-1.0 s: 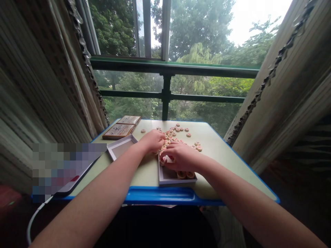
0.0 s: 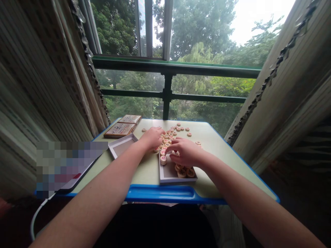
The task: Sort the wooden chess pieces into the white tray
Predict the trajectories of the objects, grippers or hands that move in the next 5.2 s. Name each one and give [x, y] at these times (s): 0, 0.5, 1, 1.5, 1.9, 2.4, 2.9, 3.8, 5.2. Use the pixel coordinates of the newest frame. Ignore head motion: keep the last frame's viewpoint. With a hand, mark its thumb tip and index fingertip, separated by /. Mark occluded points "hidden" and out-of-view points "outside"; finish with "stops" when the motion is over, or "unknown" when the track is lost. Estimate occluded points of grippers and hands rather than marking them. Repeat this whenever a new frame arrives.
left hand: [160, 137]/[165, 134] [160, 140]/[166, 141] [168, 145]/[170, 140] [159, 137]/[165, 136] [163, 143]/[162, 141] [166, 140]/[170, 138] [168, 139]/[170, 138] [169, 140]/[170, 137] [163, 162]/[159, 150]
right hand: [172, 155]/[166, 154] [178, 142]/[174, 142] [183, 141]/[177, 143] [180, 145]/[180, 145] [183, 144]/[181, 142] [182, 144]/[179, 142] [180, 145]/[179, 141] [181, 144]/[179, 142] [203, 147]/[197, 148]

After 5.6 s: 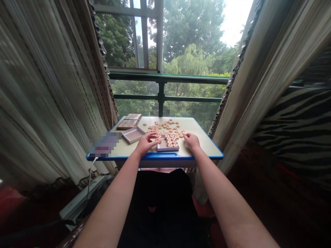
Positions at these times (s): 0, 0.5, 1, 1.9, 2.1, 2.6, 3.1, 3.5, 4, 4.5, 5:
left hand: [161, 142]/[158, 134] [159, 142]/[157, 139] [159, 140]/[157, 136] [161, 142]/[161, 142] [162, 143]/[161, 141] [162, 143]/[161, 144] [165, 144]/[164, 149] [164, 145]/[164, 148] [162, 141]/[163, 145] [162, 140]/[162, 145] [156, 139]/[159, 140]
right hand: [185, 136]/[183, 139] [180, 141]/[178, 143] [180, 142]/[178, 143] [181, 141]/[179, 143] [182, 141]/[179, 143] stops

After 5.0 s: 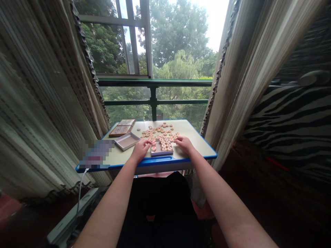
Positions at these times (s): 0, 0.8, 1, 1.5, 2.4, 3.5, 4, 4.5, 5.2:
left hand: [149, 143]/[152, 144] [150, 142]/[152, 143] [150, 142]/[152, 143] [150, 142]/[151, 143] [150, 141]/[149, 144] [145, 133]/[149, 133] [144, 133]/[150, 129] [138, 131]/[143, 128] [144, 133]/[149, 131]
right hand: [175, 141]/[174, 143] [176, 140]/[174, 143] [176, 140]/[175, 143] [176, 139]/[175, 142] [177, 137]/[175, 139] [168, 134]/[164, 135] [171, 134]/[163, 135] [170, 132]/[165, 133] [170, 131]/[166, 131]

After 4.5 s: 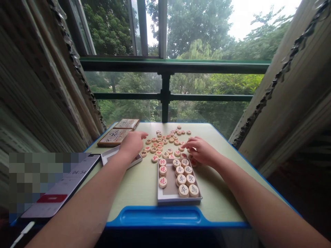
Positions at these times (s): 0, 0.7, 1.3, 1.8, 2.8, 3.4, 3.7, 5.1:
round wooden chess piece with red character: hidden hidden hidden [154, 151] [161, 146] [161, 147] [162, 147] [151, 164]
left hand: [138, 141]/[147, 135] [148, 146]/[156, 141] [154, 151]/[159, 147] [153, 156]/[157, 154] [161, 149]/[164, 148] [168, 150]/[163, 145] [168, 153]/[164, 142] [154, 168]/[154, 157]
right hand: [190, 148]/[181, 149] [190, 146]/[183, 145] [192, 142]/[187, 144] [192, 142]/[187, 144] [192, 142]/[188, 144] [193, 141]/[189, 143] [197, 136]/[192, 137] [205, 166]/[199, 164]

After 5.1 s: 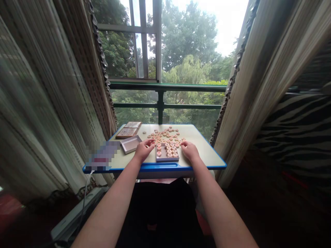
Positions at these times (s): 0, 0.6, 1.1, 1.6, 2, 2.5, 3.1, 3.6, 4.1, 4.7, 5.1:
round wooden chess piece with red character: [153, 143] [159, 150] [160, 152] stops
left hand: [155, 145]/[154, 141] [161, 151]/[158, 149] [160, 155]/[160, 152] [160, 154]/[159, 151] [160, 154]/[158, 152] [159, 154]/[158, 149] [160, 155]/[158, 149] [151, 145]/[152, 143] [150, 146]/[152, 145] [144, 140]/[145, 139] [160, 133]/[161, 135]
right hand: [183, 146]/[180, 146] [183, 145]/[181, 147] [183, 145]/[181, 146] [183, 145]/[181, 146] [183, 145]/[180, 146] [183, 145]/[181, 146] [183, 145]/[181, 146] [183, 145]/[181, 146] [184, 145]/[181, 145] [183, 144]/[181, 145] [176, 131]/[174, 132]

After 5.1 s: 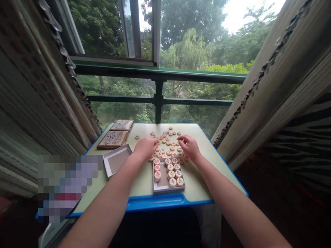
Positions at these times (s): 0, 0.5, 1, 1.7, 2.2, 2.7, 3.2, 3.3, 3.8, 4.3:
round wooden chess piece: hidden hidden hidden hidden hidden hidden hidden hidden [183, 139] [161, 190]
left hand: [158, 143]/[159, 144] [149, 147]/[156, 145] [143, 134]/[147, 130] [149, 139]/[149, 127] [147, 130]/[154, 132] [154, 135]/[155, 134] [162, 144]/[158, 152] [163, 146]/[158, 154] [163, 152]/[161, 152] [151, 156]/[154, 153]
right hand: [179, 140]/[176, 141] [176, 148]/[172, 148] [180, 144]/[176, 144] [183, 139]/[181, 138] [186, 134]/[181, 134] [185, 140]/[184, 137] [185, 141]/[184, 138] [185, 141]/[184, 137] [182, 139]/[181, 135] [163, 192]/[159, 189]

